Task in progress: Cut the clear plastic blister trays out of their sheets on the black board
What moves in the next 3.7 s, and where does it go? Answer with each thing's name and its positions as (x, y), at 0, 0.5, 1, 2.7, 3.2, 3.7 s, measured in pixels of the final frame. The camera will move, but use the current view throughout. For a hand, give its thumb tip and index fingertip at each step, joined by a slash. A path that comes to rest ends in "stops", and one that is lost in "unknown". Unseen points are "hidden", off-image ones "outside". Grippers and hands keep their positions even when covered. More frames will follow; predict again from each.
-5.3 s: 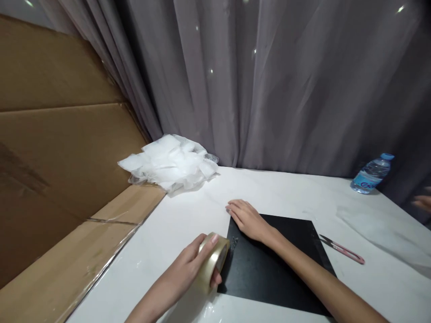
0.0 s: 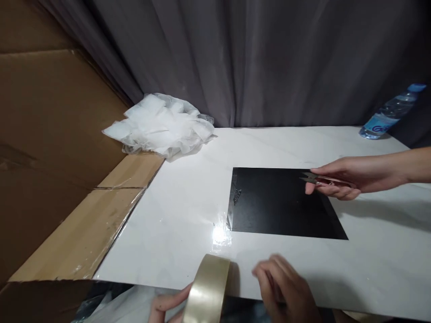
pink thread snips: (328, 181) (273, 230) (243, 248) hidden hidden hidden
right hand: (266, 238)/(260, 253) (273, 305)/outside (233, 236)/(231, 229) unknown

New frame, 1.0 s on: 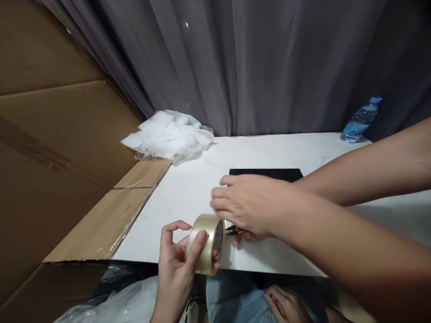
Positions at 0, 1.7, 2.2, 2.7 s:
left hand: (209, 230)/(186, 230) (219, 261)/(219, 228) unknown

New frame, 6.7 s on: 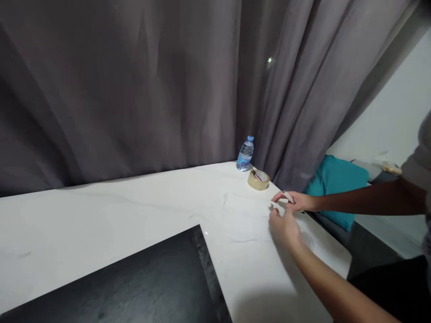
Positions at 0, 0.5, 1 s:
white craft knife: (290, 198) (283, 211) (209, 239)
clear plastic blister sheet: (248, 218) (255, 269) outside
right hand: (274, 220)/(268, 215) (279, 230)/(285, 222) (199, 262)/(210, 253)

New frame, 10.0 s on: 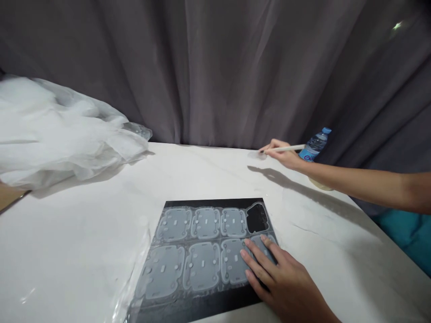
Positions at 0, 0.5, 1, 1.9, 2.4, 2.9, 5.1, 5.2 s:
white craft knife: (284, 149) (264, 220) (265, 222) (276, 247) (262, 161) (266, 173) (282, 158) (275, 169)
clear plastic blister tray: (234, 222) (234, 222) (234, 222) (234, 222) (243, 179) (243, 225) (250, 173) (250, 173)
right hand: (255, 276)/(238, 259) (244, 227)/(245, 237) (242, 231)/(247, 241) (249, 243)/(246, 247) (245, 168)/(250, 171) (246, 189)/(255, 189) (233, 262)/(209, 266) (235, 242)/(219, 247)

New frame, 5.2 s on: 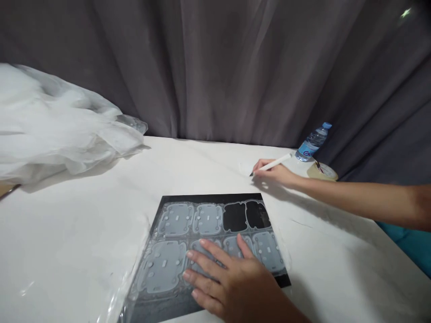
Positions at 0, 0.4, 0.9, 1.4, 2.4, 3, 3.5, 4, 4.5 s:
white craft knife: (273, 164) (236, 223) (247, 251) (236, 173) (244, 173) (262, 160) (275, 159) (297, 154) (317, 187)
clear plastic blister tray: (208, 219) (208, 219) (208, 219) (215, 187) (220, 199) (235, 183) (245, 179) (252, 195) (261, 217)
right hand: (231, 236)/(215, 242) (211, 245)/(223, 242) (218, 252)/(223, 258) (220, 179)/(221, 179) (228, 186)/(238, 185) (241, 170)/(251, 171) (253, 163)/(263, 166) (242, 223)/(225, 230) (289, 194)/(297, 202)

